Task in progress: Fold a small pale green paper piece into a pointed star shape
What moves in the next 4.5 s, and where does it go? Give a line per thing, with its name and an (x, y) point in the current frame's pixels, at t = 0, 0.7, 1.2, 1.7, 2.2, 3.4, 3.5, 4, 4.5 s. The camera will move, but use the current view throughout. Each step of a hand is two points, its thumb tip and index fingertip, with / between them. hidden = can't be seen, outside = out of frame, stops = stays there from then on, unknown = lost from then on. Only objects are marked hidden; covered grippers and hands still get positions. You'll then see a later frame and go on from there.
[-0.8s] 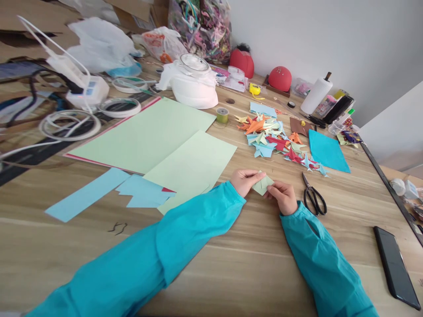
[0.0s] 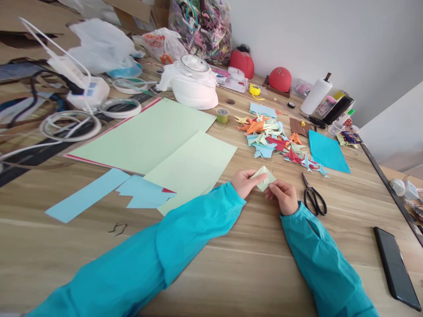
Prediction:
small pale green folded paper: (264, 178) (266, 189) (266, 192) (267, 187) (265, 182) (270, 182) stops
left hand: (266, 173)/(266, 180) (274, 191)/(271, 194) (273, 194)/(270, 195) (275, 189)/(268, 192) (272, 183)/(267, 182) (272, 194)/(271, 183) (272, 193)/(272, 183) (268, 186)/(270, 177) (268, 186)/(270, 179)

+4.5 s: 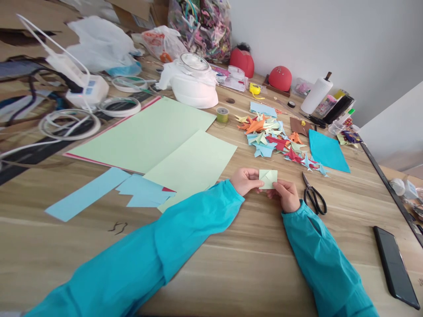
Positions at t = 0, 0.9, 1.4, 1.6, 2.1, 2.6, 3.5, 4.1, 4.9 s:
small pale green folded paper: (268, 179) (264, 181) (261, 185) (261, 186) (265, 179) (266, 183) (271, 188) (268, 185) (266, 188)
left hand: (268, 185)/(270, 178) (270, 181)/(266, 178) (266, 177)/(263, 181) (268, 176)/(265, 181) (270, 180)/(266, 176) (269, 174)/(269, 176) (272, 184)/(268, 185) (270, 181)/(270, 176) (268, 180)/(269, 176)
right hand: (274, 183)/(269, 192) (269, 185)/(267, 196) (267, 188)/(265, 201) (266, 188)/(265, 201) (270, 183)/(268, 197) (269, 184)/(268, 195) (273, 182)/(271, 187) (272, 182)/(269, 176) (272, 183)/(270, 180)

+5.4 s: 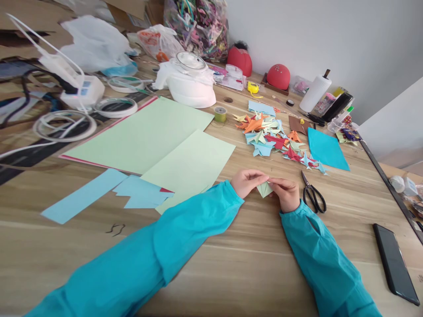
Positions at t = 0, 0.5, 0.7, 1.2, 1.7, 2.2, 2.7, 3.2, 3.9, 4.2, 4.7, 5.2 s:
small pale green folded paper: (264, 189) (266, 187) (266, 187) (265, 188) (266, 186) (264, 190) (264, 186) (264, 190) (266, 195) (266, 202) (272, 209) (269, 208)
left hand: (268, 178)/(269, 178) (269, 181)/(268, 179) (269, 181)/(267, 179) (268, 183)/(265, 180) (271, 185)/(268, 181) (269, 181)/(267, 185) (266, 173)/(265, 181) (270, 181)/(267, 183) (272, 190)/(267, 194) (271, 196)/(271, 196) (271, 199)/(268, 205) (269, 198)/(259, 202)
right hand: (269, 183)/(267, 180) (271, 181)/(270, 180) (272, 181)/(270, 182) (273, 180)/(270, 182) (271, 180)/(270, 182) (269, 182)/(267, 186) (270, 181)/(270, 184) (269, 182)/(269, 186) (270, 183)/(270, 193) (266, 188)/(269, 200) (272, 190)/(271, 205) (271, 192)/(275, 208)

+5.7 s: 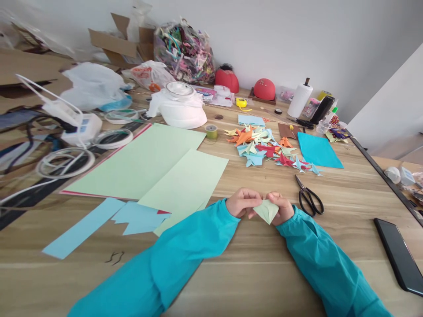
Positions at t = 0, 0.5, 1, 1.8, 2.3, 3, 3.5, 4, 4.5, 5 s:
small pale green folded paper: (266, 210) (260, 210) (263, 209) (259, 210) (260, 210) (259, 205) (261, 199) (257, 193) (265, 184) (256, 186)
left hand: (263, 201)/(257, 208) (260, 197)/(254, 207) (265, 197)/(257, 206) (262, 201)/(264, 204) (264, 206)/(263, 206) (260, 192)/(262, 200) (261, 192)/(260, 189) (258, 183)/(255, 188) (260, 187)/(255, 183) (260, 185)/(258, 183)
right hand: (270, 194)/(275, 211) (258, 205)/(261, 217) (258, 206)/(266, 215) (261, 194)/(267, 215) (261, 194)/(260, 211) (264, 190)/(267, 212) (261, 195)/(265, 202) (258, 197)/(260, 192) (267, 188)/(267, 188) (265, 189)/(267, 183)

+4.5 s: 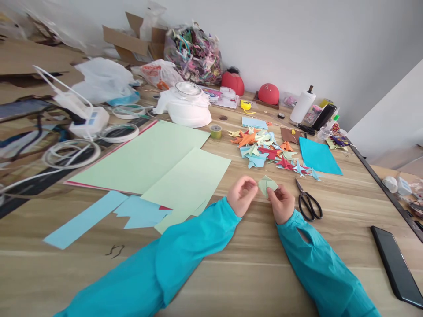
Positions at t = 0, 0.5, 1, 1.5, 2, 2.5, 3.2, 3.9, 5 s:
small pale green folded paper: (266, 186) (257, 187) (261, 193) (261, 196) (260, 199) (259, 200) (259, 199) (261, 194) (259, 194)

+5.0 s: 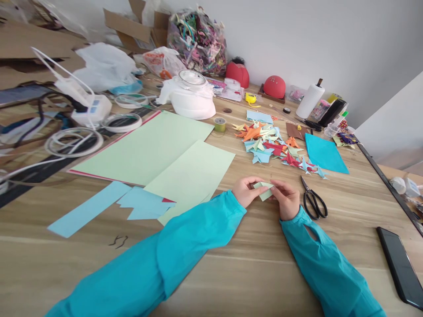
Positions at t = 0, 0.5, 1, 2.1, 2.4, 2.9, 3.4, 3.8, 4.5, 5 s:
small pale green folded paper: (264, 190) (264, 193) (265, 194) (266, 196) (263, 194) (268, 184) (267, 185) (268, 180) stops
right hand: (272, 188)/(271, 182) (270, 187)/(270, 187) (270, 187)/(271, 188) (272, 184)/(270, 192) (269, 187)/(269, 193) (274, 184)/(274, 178) (271, 186)/(269, 185) (273, 187)/(271, 182) (267, 189)/(269, 185) (272, 186)/(281, 184)

